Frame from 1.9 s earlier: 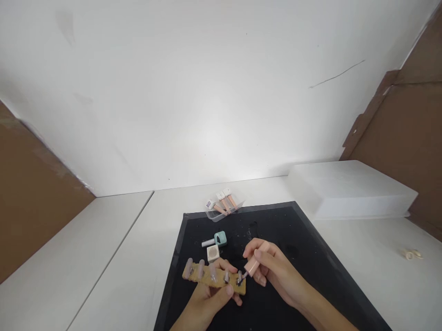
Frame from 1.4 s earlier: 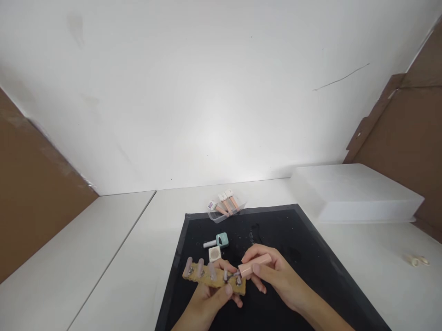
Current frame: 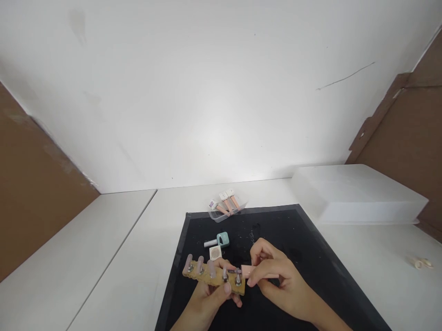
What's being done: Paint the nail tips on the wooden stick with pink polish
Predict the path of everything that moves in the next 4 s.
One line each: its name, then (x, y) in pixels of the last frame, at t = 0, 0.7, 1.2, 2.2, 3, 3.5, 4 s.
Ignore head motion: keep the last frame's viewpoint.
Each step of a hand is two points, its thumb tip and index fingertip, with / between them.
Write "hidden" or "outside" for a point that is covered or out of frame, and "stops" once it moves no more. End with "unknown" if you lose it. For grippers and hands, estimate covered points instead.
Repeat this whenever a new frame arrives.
wooden stick with five nail tips: (214, 276) (214, 276) (212, 275) (215, 282) (220, 284) stops
pink-handled polish brush: (255, 272) (255, 274) (257, 266) (265, 264) (265, 261) (268, 269) (268, 278)
left hand: (230, 283)/(233, 272) (231, 282)/(233, 273) (228, 282)/(232, 273) (236, 290)/(236, 277) (240, 298)/(241, 284) (244, 297)/(243, 285) (246, 297)/(244, 286)
right hand: (260, 277)/(249, 292) (261, 274)/(242, 295) (261, 269)/(248, 277) (264, 262)/(259, 270) (262, 259)/(264, 276) (265, 264)/(265, 284) (263, 270)/(268, 291)

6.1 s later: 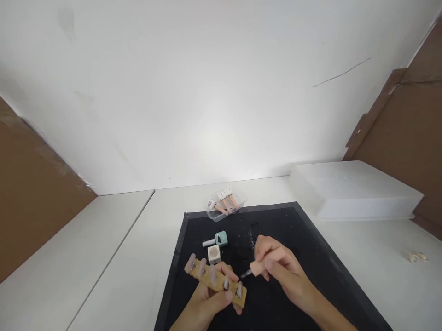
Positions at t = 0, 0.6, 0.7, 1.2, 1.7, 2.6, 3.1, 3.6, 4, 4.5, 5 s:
wooden stick with five nail tips: (215, 280) (214, 276) (215, 278) (227, 292) (236, 294) (247, 287) (249, 287) (251, 286) (251, 283) (253, 287) (252, 290)
pink-handled polish brush: (264, 263) (261, 275) (258, 272) (260, 248) stops
left hand: (233, 291)/(236, 281) (230, 288)/(234, 280) (231, 291)/(234, 281) (250, 312)/(248, 295) (250, 308)/(254, 287) (249, 292)/(245, 282) (250, 295)/(242, 276) (245, 293)/(238, 276) (242, 284)/(235, 274) (238, 295)/(235, 280) (229, 303)/(233, 289)
right hand: (264, 259)/(258, 271) (261, 273)/(254, 280) (258, 268)/(251, 278) (259, 243)/(257, 259) (255, 241)/(257, 256) (253, 241)/(257, 256) (255, 239)/(259, 253) stops

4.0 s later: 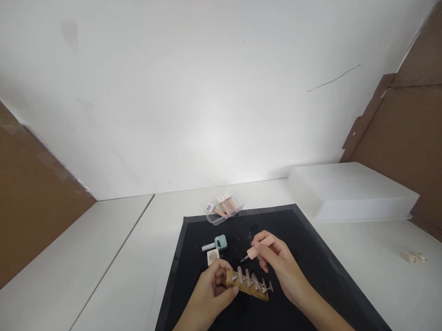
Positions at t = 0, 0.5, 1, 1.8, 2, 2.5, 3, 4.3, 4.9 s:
pink-handled polish brush: (257, 249) (256, 250) (257, 249) (258, 249) (258, 249) (257, 250) (247, 260) (238, 267) (237, 266)
white square polish bottle: (213, 257) (213, 257) (213, 257) (207, 258) (201, 259) (201, 259) (214, 259) (212, 260) (210, 257)
left hand: (240, 287)/(233, 278) (236, 299)/(234, 284) (229, 307)/(232, 293) (208, 262)/(208, 258) (205, 265)/(207, 249) (202, 264)/(207, 250) (217, 263)/(216, 247) (215, 265)/(217, 246) (212, 263)/(207, 242)
right hand: (252, 243)/(257, 255) (252, 242)/(257, 257) (253, 240)/(258, 258) (253, 240)/(260, 258) (253, 239)/(258, 258) (253, 242)/(258, 260) (241, 258)/(239, 268) (240, 271)/(227, 268) (242, 271)/(225, 267)

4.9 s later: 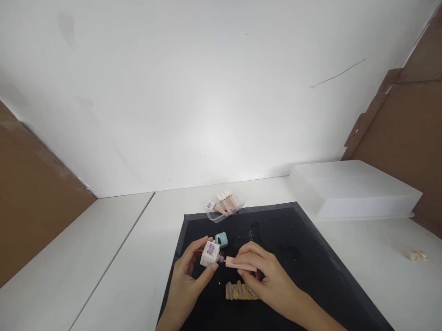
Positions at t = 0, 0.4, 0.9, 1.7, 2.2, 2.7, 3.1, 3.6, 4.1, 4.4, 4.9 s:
wooden stick with five nail tips: (249, 291) (249, 291) (249, 291) (249, 291) (249, 291) (249, 291) (252, 290) (257, 283) (247, 270) (244, 273) (236, 282)
pink-handled polish brush: (238, 264) (242, 257) (245, 255) (245, 254) (248, 248) (247, 248) (247, 249) (263, 226) (254, 235) (252, 238) (245, 250)
white square polish bottle: (211, 255) (207, 250) (215, 261) (220, 266) (217, 260) stops
left hand: (213, 261)/(208, 239) (209, 254)/(207, 236) (212, 268)/(222, 247) (216, 274)/(230, 250) (220, 292)/(237, 254) (218, 298)/(239, 260) (222, 301)/(237, 265) (229, 293)/(235, 262) (223, 279)/(220, 249) (215, 287)/(220, 253) (230, 294)/(235, 272)
right hand: (243, 268)/(226, 265) (245, 259)/(235, 257) (245, 251)/(239, 256) (245, 252)/(239, 256) (247, 246)/(242, 249) (247, 245)/(242, 249) (247, 245)/(241, 249) (263, 223)/(259, 224) (255, 231)/(253, 239) (255, 235)/(254, 246) (246, 245)/(243, 247)

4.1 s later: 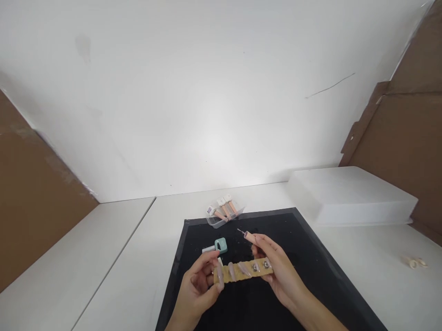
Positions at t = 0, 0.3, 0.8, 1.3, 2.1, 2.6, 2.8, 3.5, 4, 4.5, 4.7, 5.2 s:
wooden stick with five nail tips: (243, 270) (240, 273) (233, 283) (230, 291) (222, 290) (222, 292) (222, 293) (225, 298) stops
pink-handled polish brush: (252, 239) (250, 242) (243, 254) (263, 255) (249, 269) (248, 271) (249, 268) (251, 274) (253, 265) stops
left hand: (222, 282)/(219, 253) (213, 289)/(219, 256) (228, 296)/(233, 275) (221, 284)/(233, 275) (213, 267)/(229, 268) (213, 267)/(230, 283) (213, 268)/(230, 281) (218, 280)/(232, 283) (220, 283)/(233, 287) (222, 286)/(234, 291) (223, 285)/(234, 291) (225, 289)/(235, 296)
right hand: (253, 235)/(251, 243) (253, 239)/(252, 250) (244, 248)/(241, 251) (268, 242)/(259, 251) (249, 262)/(243, 268) (247, 262)/(244, 271) (247, 259)/(244, 267) (245, 257)/(248, 272) (247, 248)/(250, 262) stops

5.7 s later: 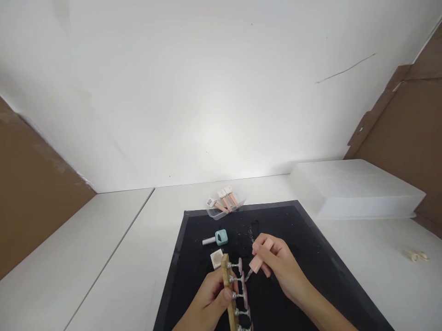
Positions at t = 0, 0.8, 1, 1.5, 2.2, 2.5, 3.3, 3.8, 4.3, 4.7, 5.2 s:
pink-handled polish brush: (258, 260) (257, 266) (254, 271) (255, 261) (257, 259) (258, 275) (255, 259) (257, 260) (260, 261) (261, 276) (263, 281)
left hand: (231, 285)/(239, 292) (226, 279)/(236, 287) (223, 275)/(234, 275) (221, 276)/(233, 278) (220, 276)/(232, 279) (221, 276)/(234, 275) (221, 277)/(234, 278) (220, 274)/(233, 265) (221, 276)/(237, 282) (220, 277)/(237, 288) (221, 279)/(239, 285)
right hand: (250, 243)/(255, 258) (251, 251)/(254, 261) (251, 260)/(251, 267) (252, 252)/(252, 260) (254, 248)/(254, 257) (254, 264)/(254, 270) (254, 250)/(254, 259) (256, 251)/(255, 260) (260, 253)/(256, 261) (263, 270)/(259, 276) (266, 277)/(260, 282)

